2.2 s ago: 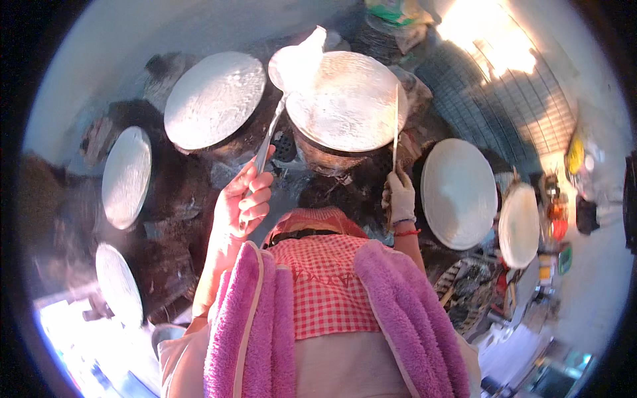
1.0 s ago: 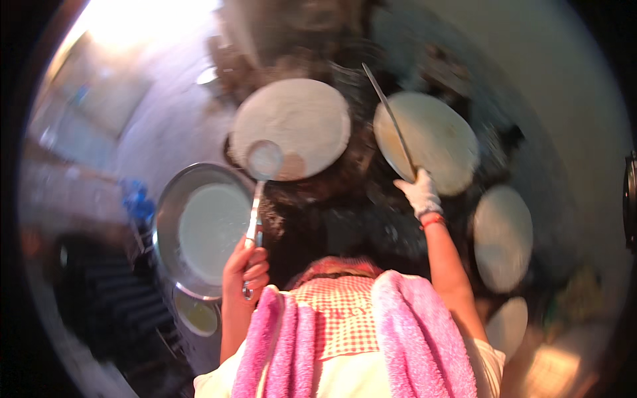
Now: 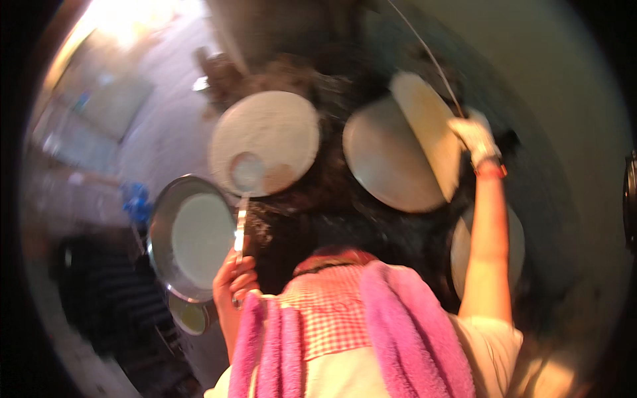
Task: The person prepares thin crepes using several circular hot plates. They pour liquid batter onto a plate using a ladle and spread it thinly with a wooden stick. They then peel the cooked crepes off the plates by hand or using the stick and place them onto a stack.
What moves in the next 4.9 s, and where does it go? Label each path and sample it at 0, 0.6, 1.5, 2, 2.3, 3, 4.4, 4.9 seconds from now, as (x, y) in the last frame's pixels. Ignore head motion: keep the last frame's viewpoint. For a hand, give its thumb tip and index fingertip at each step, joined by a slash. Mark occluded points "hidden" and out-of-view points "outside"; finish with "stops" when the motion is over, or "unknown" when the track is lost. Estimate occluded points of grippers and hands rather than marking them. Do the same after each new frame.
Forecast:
metal ladle: (243, 209) (247, 234) (375, 364) outside outside outside (318, 299) (199, 190)
wooden spreading stick: (430, 58) (568, 127) hidden outside outside outside (285, 316) (186, 217)
thin round crepe: (430, 129) (518, 163) outside outside stops
black oiling pad: hidden hidden outside outside outside outside outside (400, 205)
left hand: (231, 257)/(243, 240) (232, 275)/(245, 260) (339, 365)/(354, 365) outside outside outside (275, 301)/(292, 307) (173, 207)/(185, 205)
right hand: (453, 122)/(453, 119) (557, 155)/(558, 150) unknown

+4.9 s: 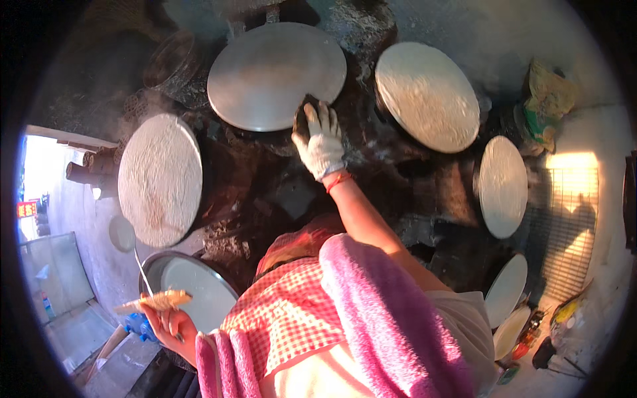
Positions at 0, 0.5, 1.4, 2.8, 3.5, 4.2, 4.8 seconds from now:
metal ladle: (141, 271) (138, 253) (141, 255) hidden hidden hidden hidden
black oiling pad: (307, 116) (255, 27) (300, 22) (394, 117) (455, 62) (415, 20) outside
left hand: (140, 305)/(143, 294) (148, 314)/(145, 292) (147, 310)/(144, 294) (218, 300)/(221, 290) (264, 35)/(255, 23) outside outside
right hand: (295, 134)/(309, 107) (235, 49)/(246, 30) (288, 28)/(299, 29) (431, 103)/(402, 96) (477, 68)/(460, 58) (430, 28)/(422, 25) (384, 1)/(385, 3)

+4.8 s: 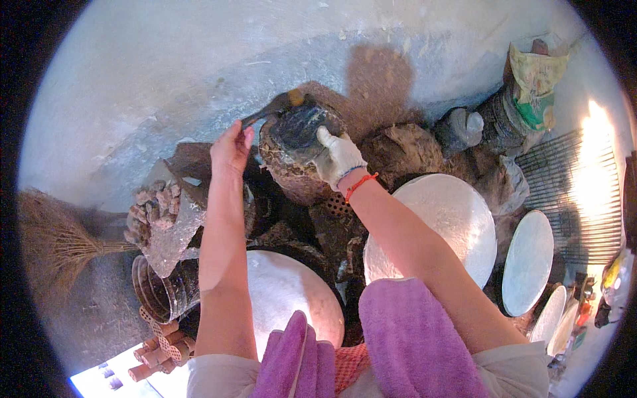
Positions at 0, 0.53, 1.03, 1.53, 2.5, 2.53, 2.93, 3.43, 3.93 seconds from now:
black oiling pad: (307, 127) (314, 104) (351, 89) (539, 236) (506, 397) (506, 392) (506, 382) hidden hidden
dark oil brush: (273, 106) (267, 104) (259, 106) (277, 104) hidden hidden hidden hidden hidden
left hand: (236, 121)/(238, 123) (224, 119)/(225, 120) (218, 117)/(220, 118) (277, 98)/(271, 99) (489, 342)/(490, 327) (495, 345)/(497, 330) (510, 365)/(513, 355) outside outside
right hand: (323, 124)/(326, 121) (332, 120)/(337, 116) (374, 109)/(370, 98) (546, 276)/(542, 250) outside outside (510, 389)/(506, 388) (497, 365)/(495, 360) outside

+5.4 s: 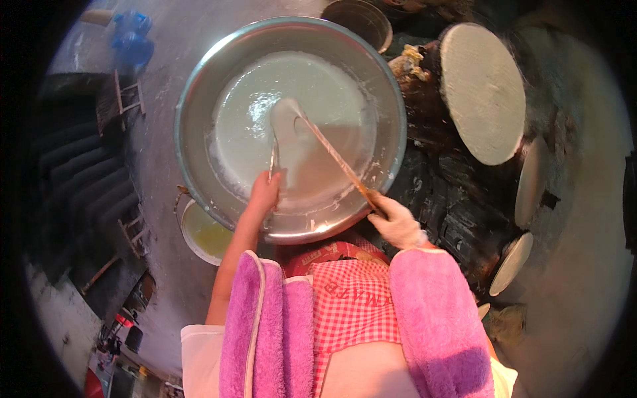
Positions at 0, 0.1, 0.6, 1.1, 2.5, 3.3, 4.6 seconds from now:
metal ladle: (275, 154) (298, 161) (358, 346) (358, 298) (551, 161) (539, 127) (553, 139)
wooden spreading stick: (336, 159) (341, 180) (469, 267) (400, 218) (534, 201) (542, 196) (540, 178)
left hand: (280, 173)/(278, 178) (300, 177)/(302, 180) (311, 351)/(384, 340) (304, 332)/(364, 322) (546, 177)/(546, 170) (532, 154)/(528, 143) (544, 164)/(541, 151)
right hand: (372, 221)/(368, 194) (376, 227)/(369, 203) (450, 275)/(466, 265) (431, 253)/(411, 222) (516, 215)/(517, 210) (531, 216)/(528, 210) (529, 212)/(525, 201)

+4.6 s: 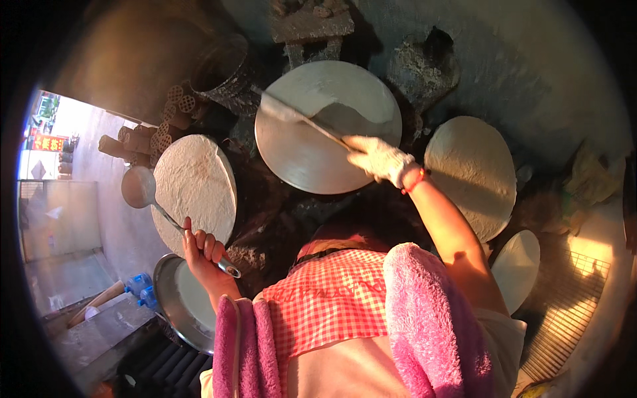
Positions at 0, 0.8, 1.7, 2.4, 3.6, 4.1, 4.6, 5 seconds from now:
metal ladle: (167, 217) (198, 178) (284, 203) (172, 264) (196, 257) (190, 256) (288, 214) (292, 215)
wooden spreading stick: (311, 122) (312, 134) (394, 192) (360, 178) (359, 153) (390, 133) (390, 188) (374, 163)
left hand: (187, 234)/(189, 216) (210, 209)/(206, 194) (274, 256)/(268, 230) (187, 286)/(191, 271) (213, 280)/(217, 264) (209, 280)/(210, 265) (294, 230)/(301, 224) (276, 235)/(297, 223)
right hand: (352, 160)/(348, 150) (372, 152)/(366, 143) (363, 229)/(367, 225) (376, 221)/(370, 228) (374, 198)/(376, 183) (383, 176)/(385, 164) (389, 217)/(389, 205) (389, 207)/(385, 195)

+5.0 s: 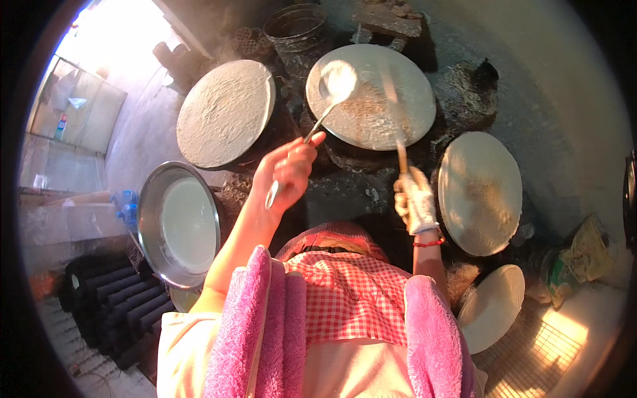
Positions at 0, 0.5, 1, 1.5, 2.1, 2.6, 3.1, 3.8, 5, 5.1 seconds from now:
metal ladle: (318, 123) (154, 158) (160, 216) (237, 148) (368, 159) (378, 221) (427, 308) (434, 383) (504, 235) (498, 223)
wooden spreading stick: (398, 129) (404, 137) (305, 155) (441, 144) (529, 183) outside outside outside (503, 271) (493, 264)
thin round crepe: (480, 193) (480, 193) (480, 193) (480, 193) (500, 190) (512, 354) outside outside outside outside
left hand: (295, 139)/(320, 131) (154, 210)/(172, 184) (150, 239)/(163, 227) (204, 193)/(237, 180) (314, 193)/(343, 183) (336, 228)/(360, 228) (373, 313)/(393, 313) (425, 384)/(423, 388) (473, 229)/(493, 222) (468, 217)/(485, 210)
right hand: (400, 171)/(399, 164) (393, 170)/(399, 161) (327, 204)/(336, 191) (431, 207)/(451, 199) (507, 209)/(503, 214) outside/(519, 392) outside outside (453, 309)/(463, 303) (449, 300)/(452, 292)

